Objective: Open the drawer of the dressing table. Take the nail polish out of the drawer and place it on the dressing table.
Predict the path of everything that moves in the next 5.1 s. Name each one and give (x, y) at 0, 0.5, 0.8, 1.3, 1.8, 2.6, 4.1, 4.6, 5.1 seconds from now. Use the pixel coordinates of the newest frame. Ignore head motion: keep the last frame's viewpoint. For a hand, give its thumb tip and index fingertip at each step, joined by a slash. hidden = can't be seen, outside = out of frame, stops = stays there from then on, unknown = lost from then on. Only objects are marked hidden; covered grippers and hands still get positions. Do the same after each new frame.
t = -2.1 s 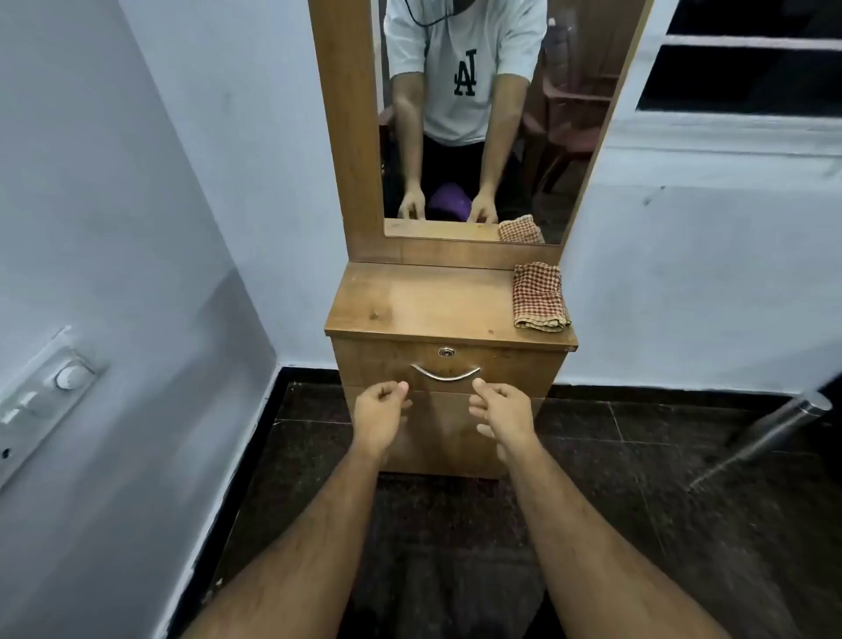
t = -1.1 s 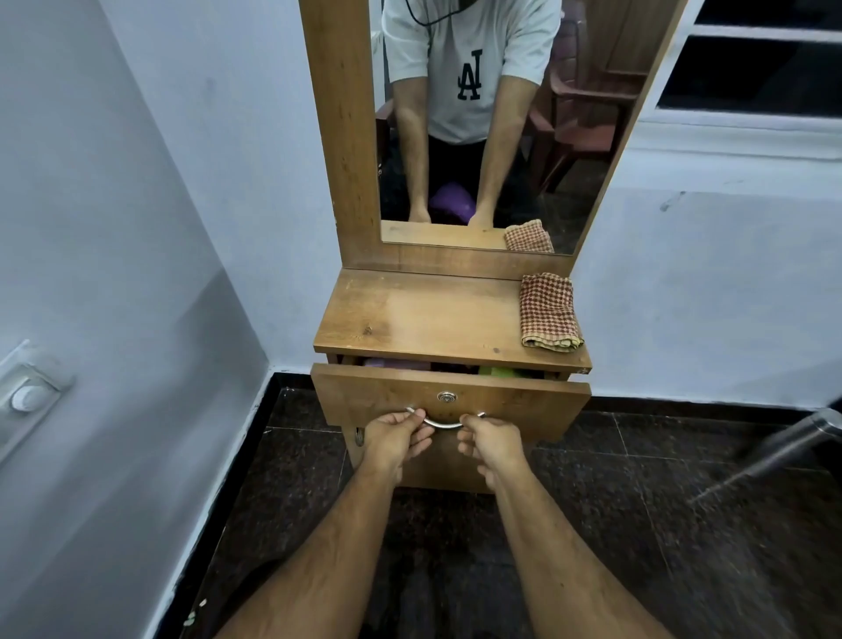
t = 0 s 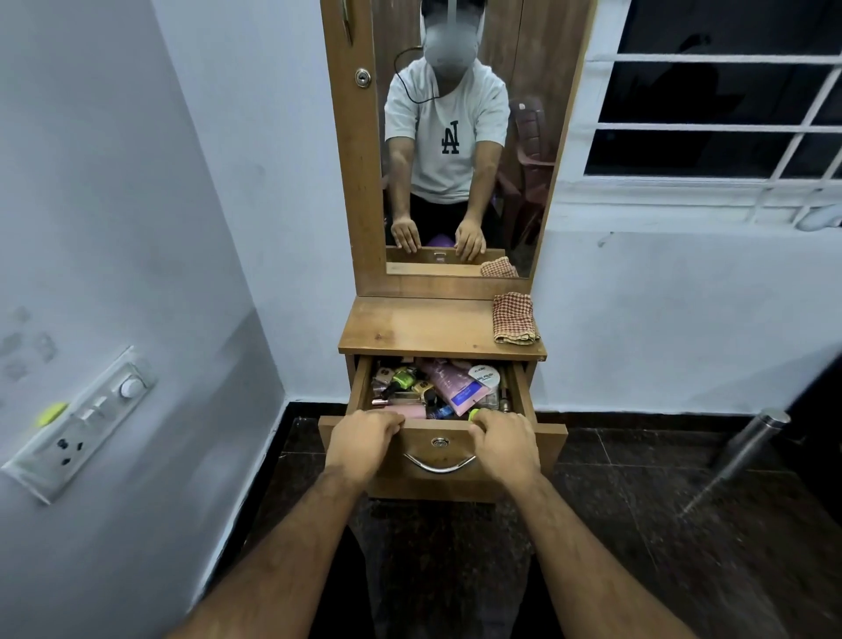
wooden drawer with metal handle: (441, 422) (441, 434) (442, 437) (442, 443) (447, 460) stops
green nail polish bottle: (404, 378) (404, 378) (404, 378) (404, 378) (404, 378) (404, 378) (413, 404) (375, 313) (369, 297)
black-capped nail polish with white and blue label: hidden hidden hidden hidden hidden hidden (436, 379) (415, 323) (396, 306)
left hand: (395, 417)/(406, 413) (394, 441)/(401, 432) (395, 450)/(401, 438) (393, 460)/(400, 449) (386, 412)/(390, 406) (404, 421)/(398, 399) (414, 420)/(419, 401) (383, 319)/(375, 310) (373, 300)/(369, 294)
right hand: (470, 418)/(470, 421) (472, 444)/(471, 442) (471, 454)/(472, 452) (476, 462)/(473, 459) (446, 421)/(445, 422) (428, 405)/(423, 388) (441, 366)/(444, 365) (416, 313)/(419, 309) (394, 301)/(397, 296)

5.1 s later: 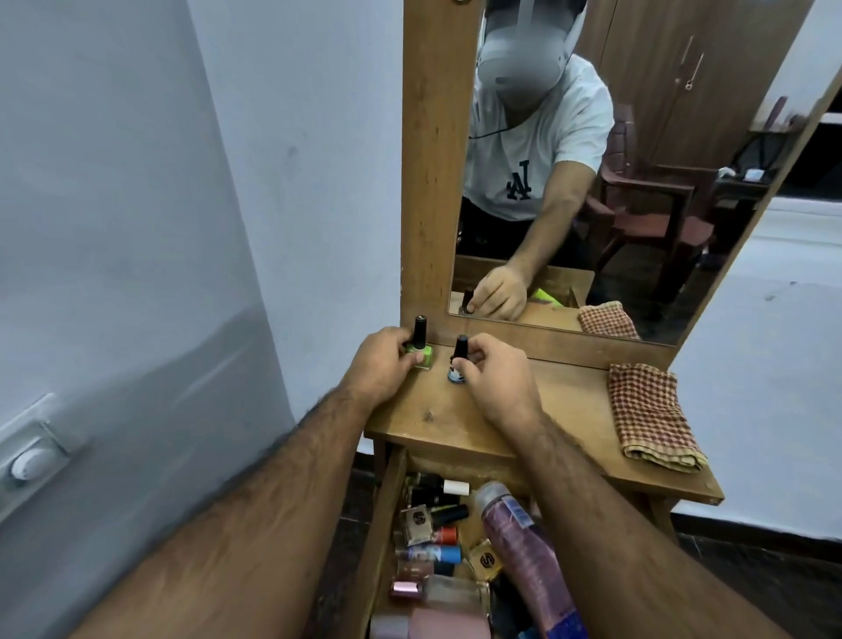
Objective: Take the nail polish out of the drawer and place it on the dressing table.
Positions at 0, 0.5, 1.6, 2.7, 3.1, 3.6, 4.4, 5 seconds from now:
green nail polish bottle: (420, 349) (423, 334) stops
black-capped nail polish with white and blue label: (458, 364) (449, 337) (450, 329) stops
square beige nail polish with black cap: (422, 523) (422, 523) hidden (397, 473) (393, 470) (400, 472) (419, 371) (411, 359)
dark nail polish with white cap: (442, 486) (442, 486) (442, 486) (442, 486) (442, 486) (448, 500) (482, 388) (456, 359)
left hand: (423, 352)/(418, 338) (413, 344)/(410, 323) (433, 455)/(437, 443) (409, 486)/(394, 446) (402, 482)/(388, 445) (409, 482)/(392, 448) (440, 379)/(415, 351) (423, 374)/(404, 343)
right hand: (456, 358)/(460, 348) (453, 329)/(461, 321) (486, 441)/(484, 427) (498, 501)/(488, 489) (464, 511)/(448, 486) (454, 503)/(453, 491) (475, 379)/(484, 379) (454, 371)/(455, 353)

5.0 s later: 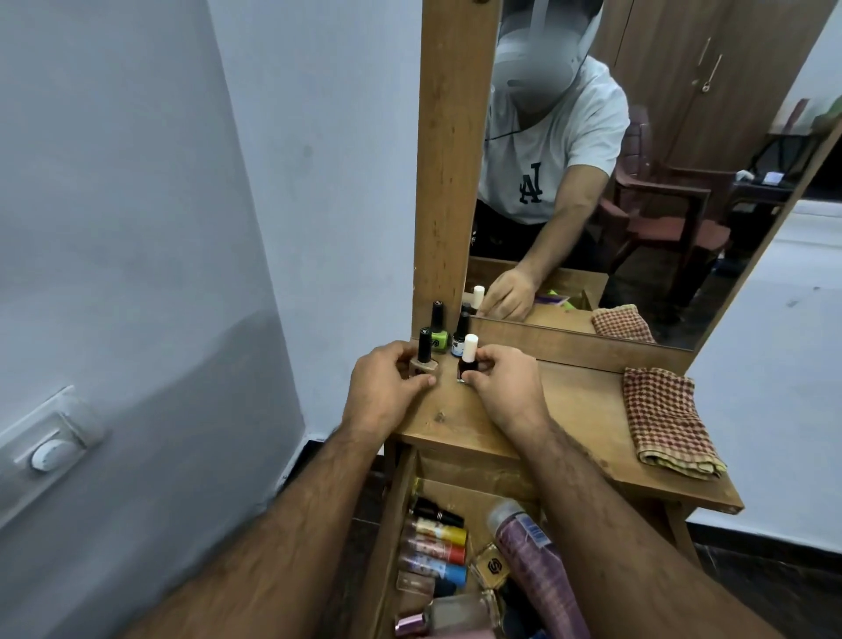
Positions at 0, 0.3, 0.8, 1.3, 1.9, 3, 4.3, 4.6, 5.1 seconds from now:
square beige nail polish with black cap: (424, 358) (428, 342) stops
dark nail polish with white cap: (468, 360) (463, 347) (461, 342) stops
dark red nail polish with black cap: (434, 513) (434, 513) (434, 513) (434, 513) (434, 513) hidden (427, 491) (429, 491) (424, 484)
square yellow nail polish with black cap: (492, 567) (492, 567) (492, 567) (492, 567) (492, 567) (492, 567) (492, 567) (493, 558) (496, 541)
left hand: (435, 374)/(416, 342) (427, 356)/(419, 333) (428, 350)/(416, 331) (428, 349)/(416, 332) (428, 349)/(416, 331) (459, 524)/(453, 517) (439, 500)/(427, 474) (441, 498)/(427, 472) (436, 489)/(420, 462)
right hand: (466, 372)/(467, 354) (462, 360)/(466, 343) (462, 355)/(472, 341) (457, 353)/(469, 344) (453, 351)/(469, 347) (524, 503)/(514, 508) (485, 555)/(470, 538) (488, 583)/(480, 542) (493, 542)/(493, 518)

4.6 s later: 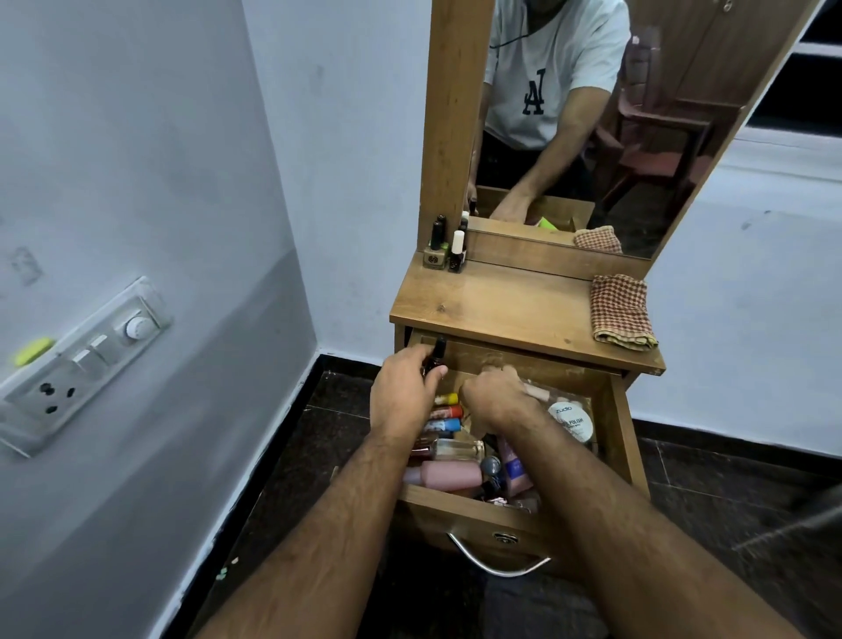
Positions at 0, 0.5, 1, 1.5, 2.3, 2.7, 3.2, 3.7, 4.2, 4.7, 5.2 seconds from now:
dark red nail polish with black cap: (433, 358) (429, 354) (424, 330) (426, 261) (433, 261) stops
square yellow nail polish with black cap: (478, 411) (482, 392) (507, 345) (467, 271) (456, 265) stops
pink Vaseline lotion tube: (512, 464) (512, 464) (512, 464) (512, 464) (512, 464) (512, 464) (512, 464) (512, 464) (512, 464) (492, 434) (495, 428)
left hand: (442, 361)/(431, 345) (438, 355)/(426, 339) (432, 334)/(422, 323) (428, 266)/(423, 253) (432, 270)/(426, 257) (432, 269)/(423, 256) (431, 269)/(423, 256) (430, 307)/(430, 296) (474, 398)/(475, 397) (442, 409)/(449, 403) (443, 417)/(445, 401)
right hand: (475, 425)/(469, 400) (479, 389)/(480, 374) (511, 351)/(513, 340) (467, 276)/(472, 265) (461, 270)/(467, 264) (458, 270)/(464, 267) (455, 272)/(464, 270) (473, 294)/(483, 288) (540, 400)/(537, 402) (487, 411)/(497, 402) (478, 427)/(499, 394)

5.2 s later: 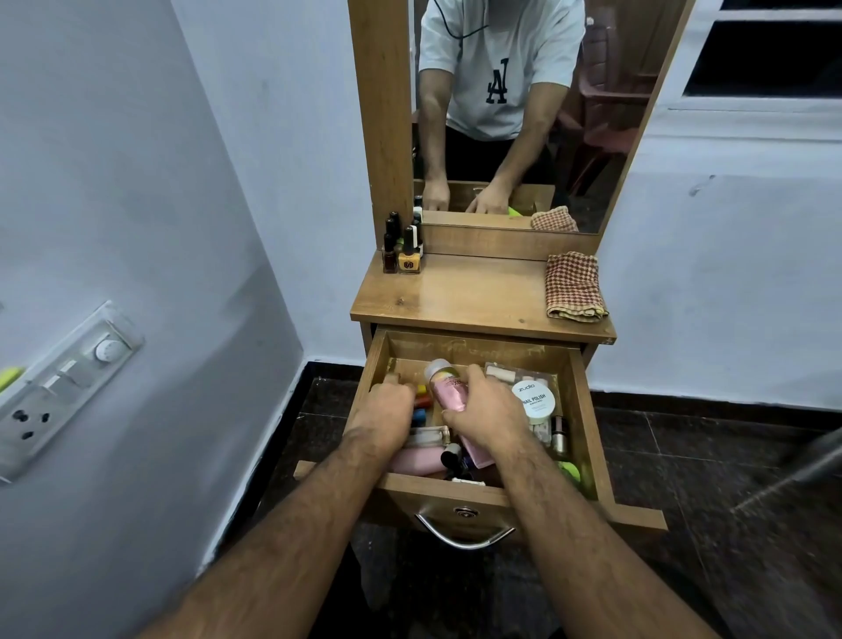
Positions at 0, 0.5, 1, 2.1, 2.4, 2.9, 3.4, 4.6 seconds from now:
bunch of red, yellow and blue lip balms: (420, 402) (424, 402) (424, 376) (385, 365) (387, 364) (390, 364) (405, 314) (460, 265)
small brown bottle with black cap: (401, 425) (401, 425) (401, 425) (433, 392) (442, 383) (436, 370) (467, 345) (482, 293)
pink Vaseline lotion tube: (459, 411) (464, 410) (465, 415) (479, 413) stops
left hand: (410, 407)/(413, 391) (419, 410)/(417, 387) (424, 387)/(421, 373) (397, 358)/(395, 348) (401, 362)/(397, 347) (408, 361)/(400, 351) (419, 304)/(414, 299) (458, 263)/(453, 252)
right hand: (442, 412)/(461, 378) (449, 380)/(465, 361) (450, 380)/(453, 378) (425, 412)/(432, 412) (437, 389)/(433, 389) (448, 352)/(443, 363) (479, 329)/(463, 326) (453, 276)/(475, 285)

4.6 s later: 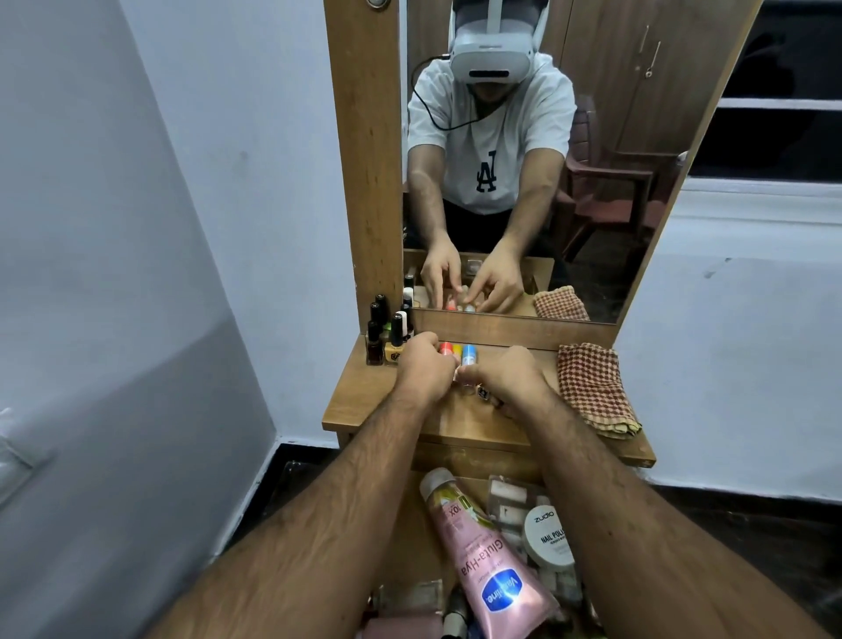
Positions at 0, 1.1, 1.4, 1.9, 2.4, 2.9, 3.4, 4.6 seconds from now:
bunch of red, yellow and blue lip balms: (457, 354) (432, 350) (431, 350) (430, 348) (429, 350) (432, 350) (430, 350) (431, 357)
small brown bottle with black cap: (484, 393) (459, 390) (460, 391) (461, 392) (469, 367) (462, 358) (455, 352) (457, 358)
left hand: (455, 356)/(449, 341) (427, 364)/(417, 347) (427, 366)/(416, 353) (428, 363)/(420, 359) (429, 366)/(421, 359) (428, 366)/(419, 358) (427, 366)/(418, 355) (420, 413)/(419, 408)
right hand: (450, 371)/(476, 380) (433, 363)/(445, 366) (432, 368)/(443, 362) (437, 358)/(455, 351) (452, 348)/(467, 340) (464, 357)/(464, 365) (460, 350)/(460, 350) (486, 394)/(486, 388)

